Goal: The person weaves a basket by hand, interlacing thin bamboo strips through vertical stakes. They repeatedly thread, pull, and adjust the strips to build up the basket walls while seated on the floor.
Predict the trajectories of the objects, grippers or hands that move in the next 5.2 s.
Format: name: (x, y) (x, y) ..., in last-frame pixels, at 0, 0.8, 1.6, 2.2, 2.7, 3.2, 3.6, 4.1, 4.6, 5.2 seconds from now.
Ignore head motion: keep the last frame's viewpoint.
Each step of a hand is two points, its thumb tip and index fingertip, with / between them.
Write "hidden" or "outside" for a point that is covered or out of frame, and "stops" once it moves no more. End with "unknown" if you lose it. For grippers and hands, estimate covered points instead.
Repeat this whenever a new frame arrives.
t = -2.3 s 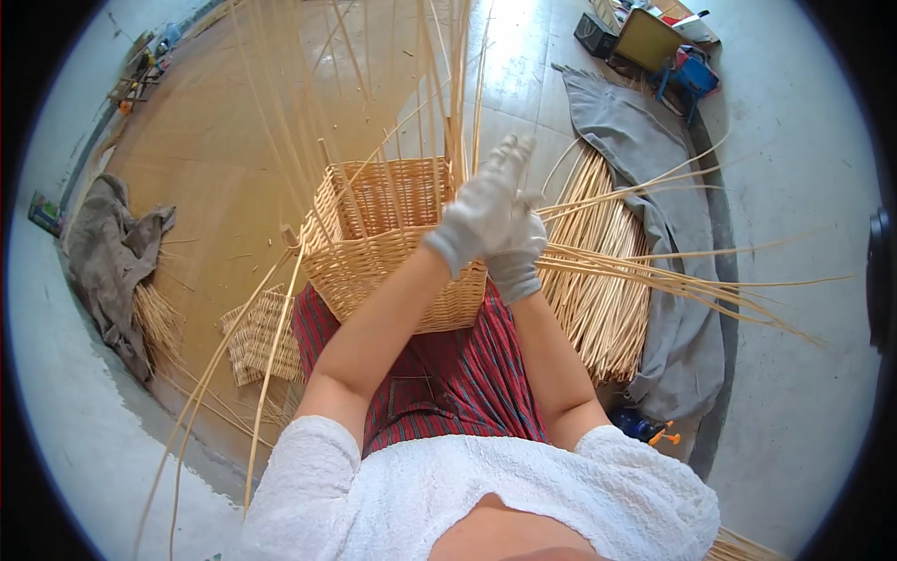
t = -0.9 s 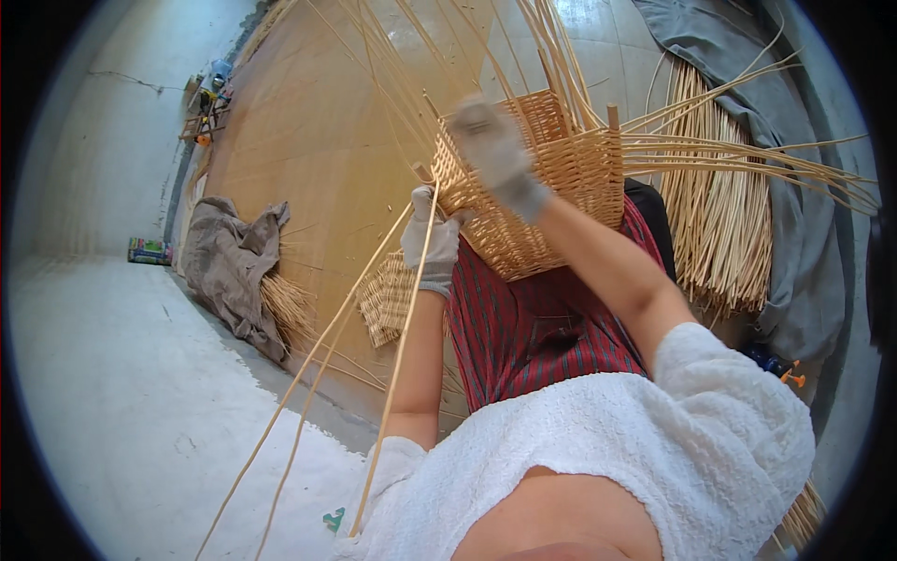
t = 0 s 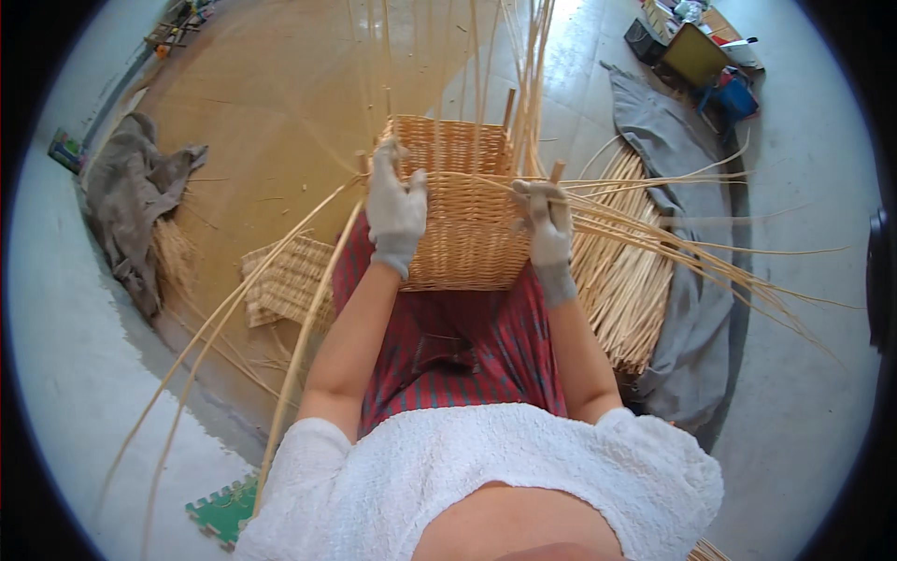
woven wicker basket with long loose strips: (451, 208) (463, 208) (445, 199) (441, 193) (447, 196) (456, 193) (446, 192) (448, 195) stops
left hand: (425, 161)/(413, 143) (421, 193)/(412, 180) (399, 190)/(396, 172) (399, 169)/(391, 166) (450, 161)/(441, 153) (501, 196)/(517, 155) (479, 218)/(489, 190) (410, 213)/(421, 170) (435, 194)/(450, 153) (479, 189)/(504, 159)
right hand: (544, 185)/(541, 173) (529, 231)/(520, 228) (533, 200)/(518, 197) (495, 131)/(502, 106) (514, 151)/(518, 127) (578, 151)/(598, 131) (532, 164)/(542, 132) (506, 143)/(506, 133) (540, 153)/(544, 135) (590, 209)/(599, 181)

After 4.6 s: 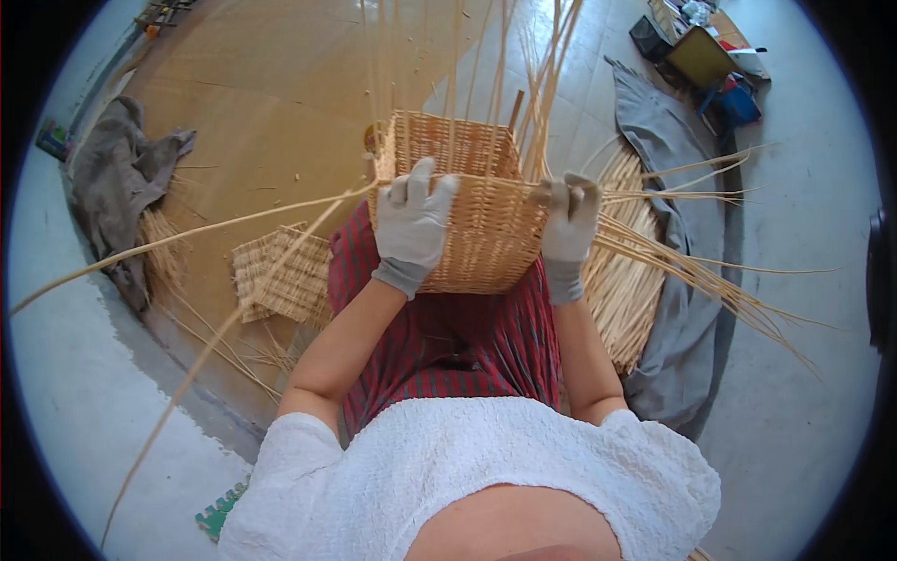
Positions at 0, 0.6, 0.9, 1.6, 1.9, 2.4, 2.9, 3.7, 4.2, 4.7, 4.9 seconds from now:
woven wicker basket with long loose strips: (460, 203) (463, 202) (476, 201) (467, 201) (465, 201) (468, 204) (469, 201) (459, 199) (459, 198) (468, 196) (477, 193)
left hand: (445, 201)/(464, 161) (490, 198)/(518, 168) (428, 205)/(405, 175) (409, 151)/(392, 166) (390, 167)/(371, 158) (468, 156)/(453, 158) (545, 169)/(530, 176) (547, 209)/(549, 173) (587, 149)/(597, 123) (345, 203)/(354, 168) (376, 191)/(368, 179)
right hand: (558, 168)/(563, 150) (601, 228)/(612, 200) (348, 251)/(312, 238) (456, 100)/(453, 66) (531, 190)/(533, 181) (522, 115)/(534, 73) (613, 144)/(618, 133) (491, 223)/(509, 182) (544, 164)/(568, 160) (312, 258)/(316, 237) (276, 231)/(280, 224)

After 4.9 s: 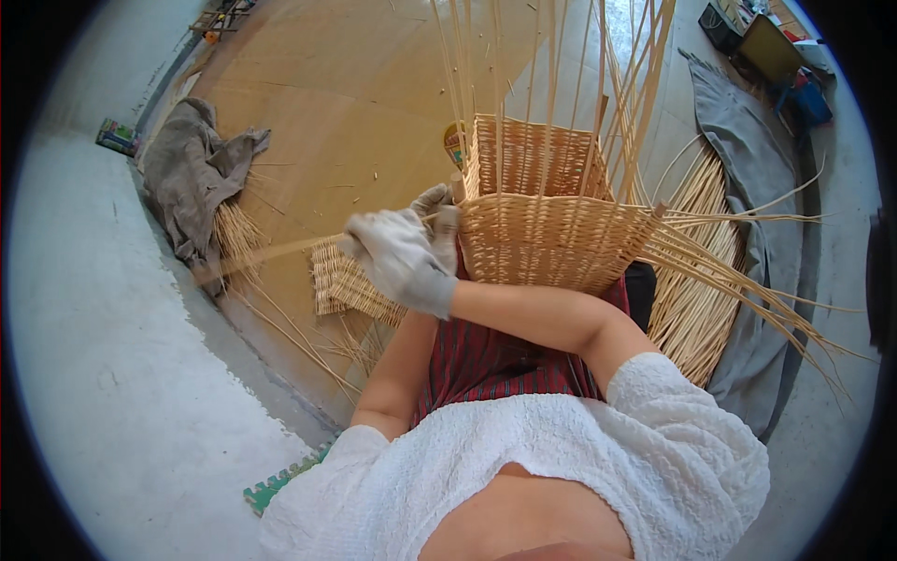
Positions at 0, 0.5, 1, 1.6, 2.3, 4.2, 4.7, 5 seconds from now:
woven wicker basket with long loose strips: (547, 208) (535, 211) (534, 219) (540, 211) (525, 234) (525, 197) (528, 194) (537, 193)
left hand: (443, 208)/(435, 194) (467, 175)/(460, 172) (507, 229)/(503, 173) (576, 221)/(590, 170) (566, 263)/(556, 231) (443, 226)/(430, 200) (471, 207)/(449, 192) (494, 194)/(485, 192)
right hand: (341, 251)/(345, 244) (500, 146)/(482, 141) (559, 110)/(557, 84) (651, 125)/(657, 79) (674, 221)/(668, 212) (551, 161)/(560, 152) (574, 216)/(566, 221) (544, 183)/(519, 195)

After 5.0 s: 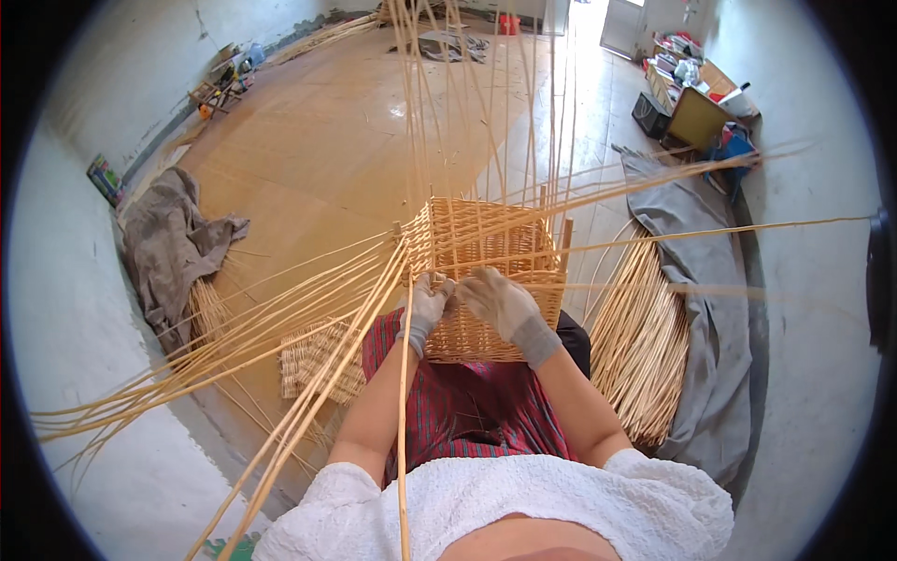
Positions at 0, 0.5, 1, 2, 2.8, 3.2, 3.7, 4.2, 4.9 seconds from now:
left hand: (453, 281)/(446, 281) (455, 288)/(448, 282) (461, 291)/(454, 289) (459, 280)/(456, 291) (475, 263)/(465, 254) (506, 267)/(503, 284) (513, 257)/(488, 251) (541, 271)/(532, 279) (560, 299)/(558, 259)
right hand: (492, 267)/(474, 279) (473, 194)/(479, 177) (421, 207)/(424, 200) (494, 246)/(494, 215) (558, 272)/(563, 266) (520, 219)/(522, 197) (585, 275)/(575, 278) (578, 218)/(576, 206) (579, 305)/(570, 290)

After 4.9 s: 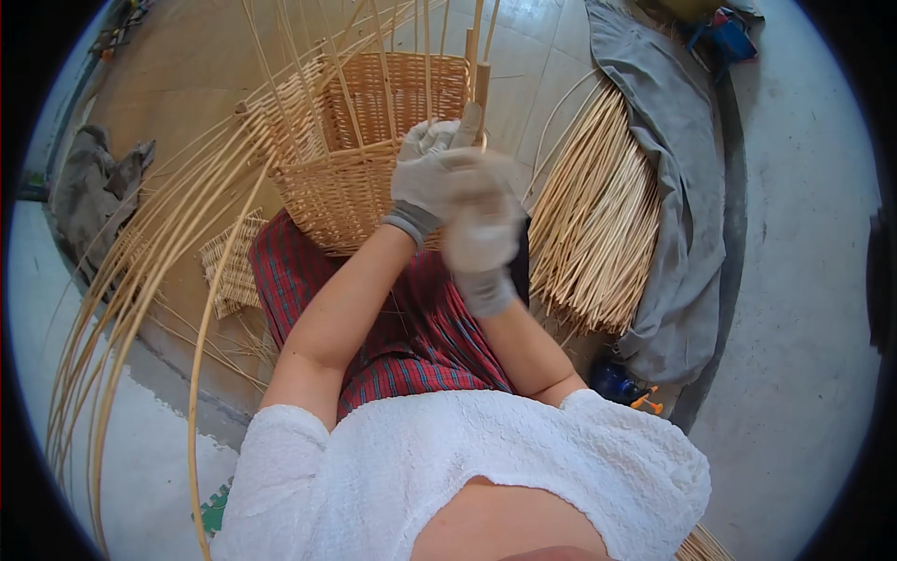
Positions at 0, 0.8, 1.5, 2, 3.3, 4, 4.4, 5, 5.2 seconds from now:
woven wicker basket with long loose strips: (376, 151) (377, 152) (387, 158) (390, 154) (401, 157) (399, 157) (394, 155) stops
left hand: (482, 161)/(473, 106) (568, 96)/(563, 32) (282, 259)/(274, 244) (201, 246)/(197, 212) (313, 185)/(311, 173) (389, 143)/(375, 152) (399, 122)/(384, 111) (451, 135)/(440, 144) (467, 125)/(445, 133)
right hand: (502, 175)/(487, 151) (469, 131)/(487, 124) (277, 329)/(260, 318) (446, 128)/(423, 145) (477, 162)/(478, 154) (490, 142)/(466, 133) (525, 141)/(548, 133) (563, 147)/(561, 140) (542, 154)/(535, 143)

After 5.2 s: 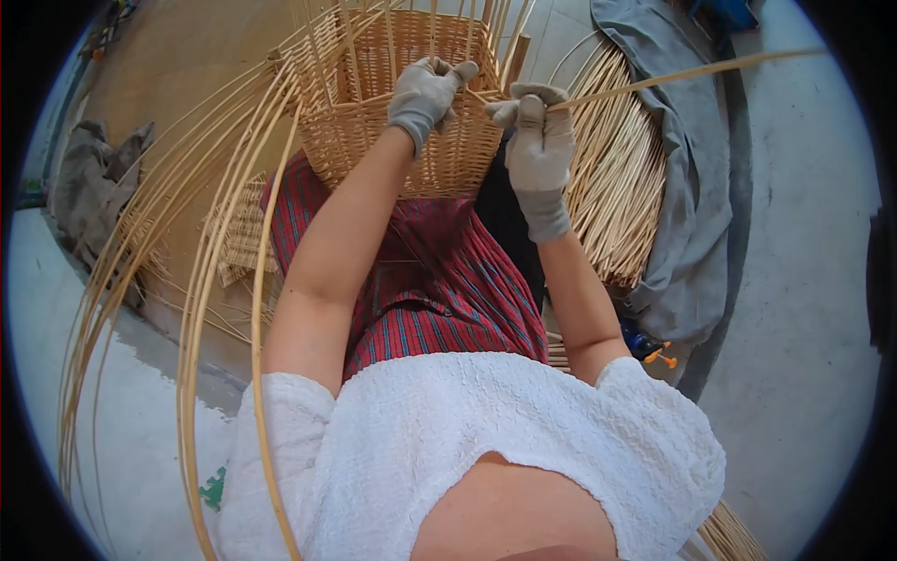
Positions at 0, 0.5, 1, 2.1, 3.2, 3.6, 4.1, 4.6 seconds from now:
woven wicker basket with long loose strips: (401, 107) (415, 105) (419, 103) (406, 107) (410, 101) (404, 103) stops
left hand: (477, 69)/(455, 79) (308, 124)/(298, 122) (313, 136)/(299, 124) (314, 138)/(302, 118) (367, 80)/(338, 89) (424, 84)/(415, 99) (435, 58)/(404, 59) (482, 84)/(471, 95)
right hand: (552, 92)/(545, 83) (353, 127)/(355, 110) (310, 40)/(368, 27) (446, 74)/(427, 83) (459, 89)/(459, 81) (454, 23)/outside (518, 92)/(511, 88) (525, 14)/outside

